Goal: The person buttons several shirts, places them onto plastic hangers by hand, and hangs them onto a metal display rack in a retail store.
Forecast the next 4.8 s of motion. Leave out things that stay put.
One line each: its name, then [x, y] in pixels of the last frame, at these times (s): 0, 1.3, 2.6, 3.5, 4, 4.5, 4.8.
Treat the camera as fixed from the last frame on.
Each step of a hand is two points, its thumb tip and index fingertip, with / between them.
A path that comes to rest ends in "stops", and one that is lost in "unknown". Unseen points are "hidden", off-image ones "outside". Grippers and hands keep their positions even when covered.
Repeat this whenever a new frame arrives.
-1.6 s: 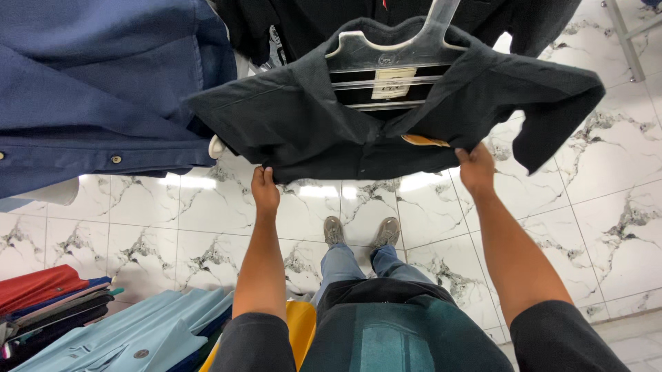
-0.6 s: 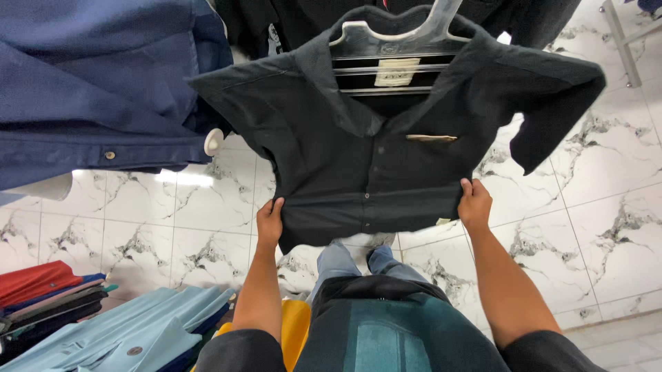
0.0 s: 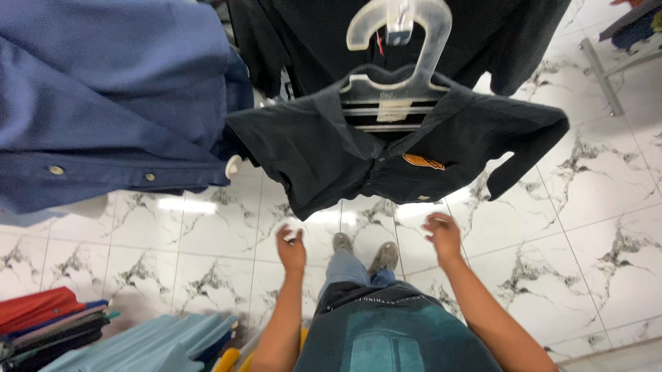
black button-up shirt: [383, 160] [372, 163] [397, 167] [405, 154] [415, 147] [379, 145] [383, 144]
left hand: [301, 231]/[286, 225] [379, 164]/[378, 156] [394, 174]/[397, 183] [394, 169]/[402, 147] [386, 154]/[391, 160] [337, 86]/[343, 59] [338, 107]/[353, 63]
right hand: [429, 221]/[432, 215] [389, 173]/[406, 157] [402, 179]/[398, 178] [422, 167]/[416, 172] [404, 158]/[395, 162] [430, 97]/[427, 81] [455, 106]/[459, 70]

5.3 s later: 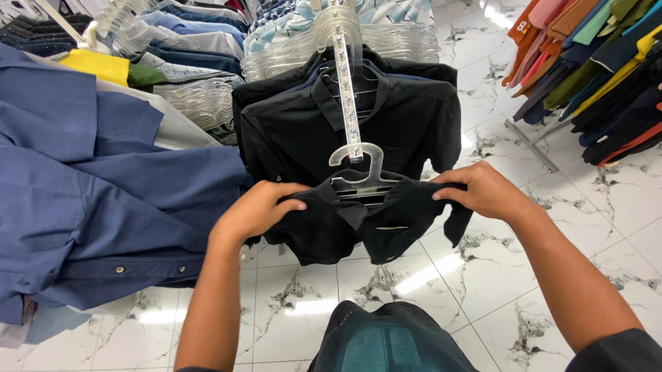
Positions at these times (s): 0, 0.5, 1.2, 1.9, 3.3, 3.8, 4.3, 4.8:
black button-up shirt: [362, 222] [364, 229] [369, 219] [366, 222] [365, 221] [356, 223] [349, 240] [352, 228]
clear plastic hanger: [365, 184] [366, 185] [363, 185] [363, 185] [363, 185] [363, 185] [348, 183] [348, 177]
left hand: [306, 202]/[317, 187] [287, 221]/[295, 209] [279, 250]/[267, 230] [229, 247]/[233, 241] [223, 253]/[223, 248] [221, 254]/[219, 255] [280, 225]/[263, 209] [322, 146]/[331, 145]
right hand: [437, 198]/[430, 185] [453, 193]/[445, 183] [487, 195]/[492, 198] [511, 187]/[516, 185] [523, 185]/[529, 182] [514, 202]/[518, 196] [402, 201]/[412, 169] [366, 153]/[361, 157]

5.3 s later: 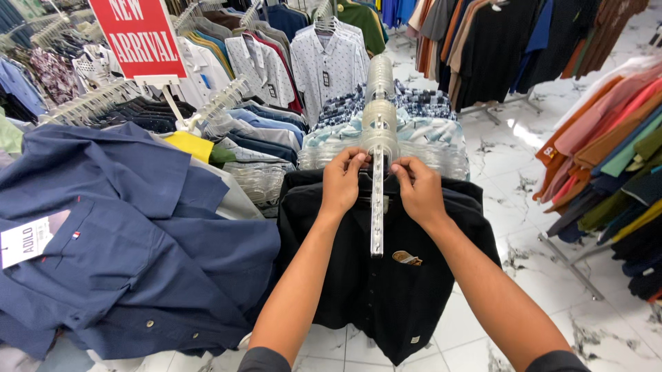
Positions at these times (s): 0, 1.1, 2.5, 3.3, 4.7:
clear plastic hanger: hidden hidden hidden [553, 180] [381, 270]
left hand: [362, 155]/[369, 154] [360, 137]/[362, 136] [379, 117]/[386, 108] [449, 169]/[453, 154] [353, 277]/[350, 238]
right hand: [394, 165]/[393, 165] [405, 154]/[398, 146] [412, 113]/[406, 108] [561, 128]/[552, 119] [391, 245]/[389, 228]

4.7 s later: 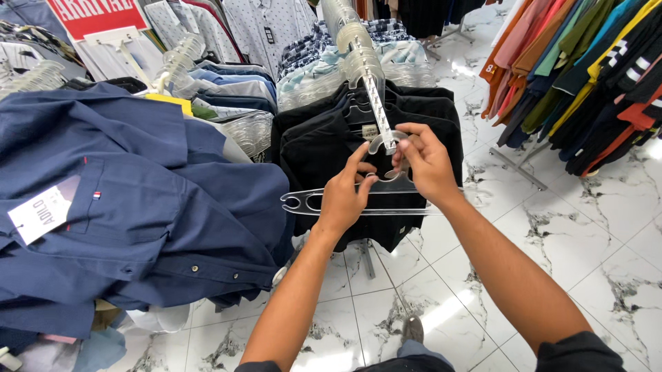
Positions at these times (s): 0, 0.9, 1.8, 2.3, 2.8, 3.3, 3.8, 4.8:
navy short-sleeve shirt: [129, 212] [129, 212] [143, 223] [100, 195] [111, 195] [145, 204] [235, 243] [356, 265]
left hand: [375, 179]/[367, 143] [374, 190]/[370, 176] outside outside outside outside [140, 257]/[166, 233] [308, 241]/[303, 236]
right hand: [403, 141]/[397, 128] [429, 183]/[419, 174] [65, 116]/[45, 93] [6, 56]/[3, 50] outside [136, 40]/[116, 42] [317, 224]/[302, 224] [386, 223]/[377, 203]

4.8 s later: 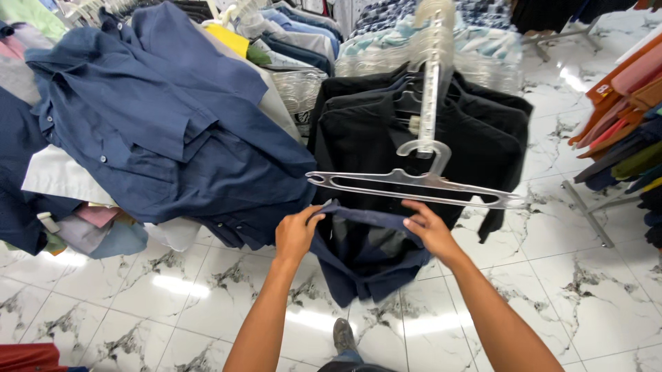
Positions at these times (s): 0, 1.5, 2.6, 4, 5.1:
navy short-sleeve shirt: [364, 251] [337, 219] [366, 233] [401, 225] [405, 232]
left hand: [321, 214]/[320, 208] [371, 204]/[361, 168] [380, 186]/[381, 174] [402, 182]/[403, 169] [402, 183]/[405, 170]
right hand: [406, 223]/[406, 200] [392, 206]/[391, 201] [455, 210]/[454, 197] [521, 178]/[513, 174] [464, 206]/[478, 197]

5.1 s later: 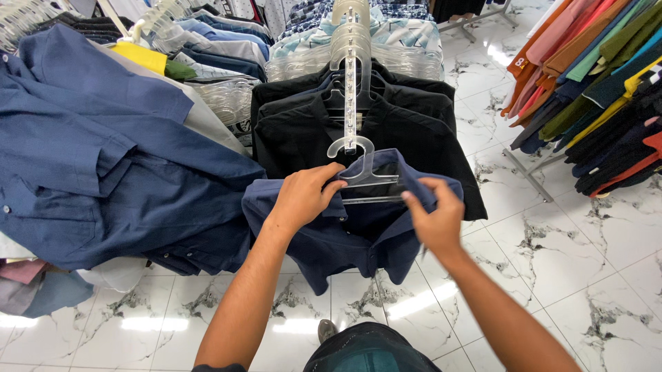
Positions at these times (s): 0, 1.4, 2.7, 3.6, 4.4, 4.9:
clear plastic hanger: [362, 183] [352, 179] [348, 179] [352, 177] [344, 180] [343, 181]
navy short-sleeve shirt: [357, 227] [355, 218] [342, 214] [339, 212] [349, 214] [347, 213]
left hand: [344, 182]/[344, 169] [265, 199]/[268, 182] [245, 211]/[250, 201] [256, 279]/[252, 283] [330, 182]/[333, 174] [331, 200]/[334, 166]
right hand: [405, 193]/[416, 183] [416, 181]/[413, 175] [386, 179]/[389, 173] [391, 175]/[395, 168] [352, 180]/[359, 169] [371, 171]/[367, 167]

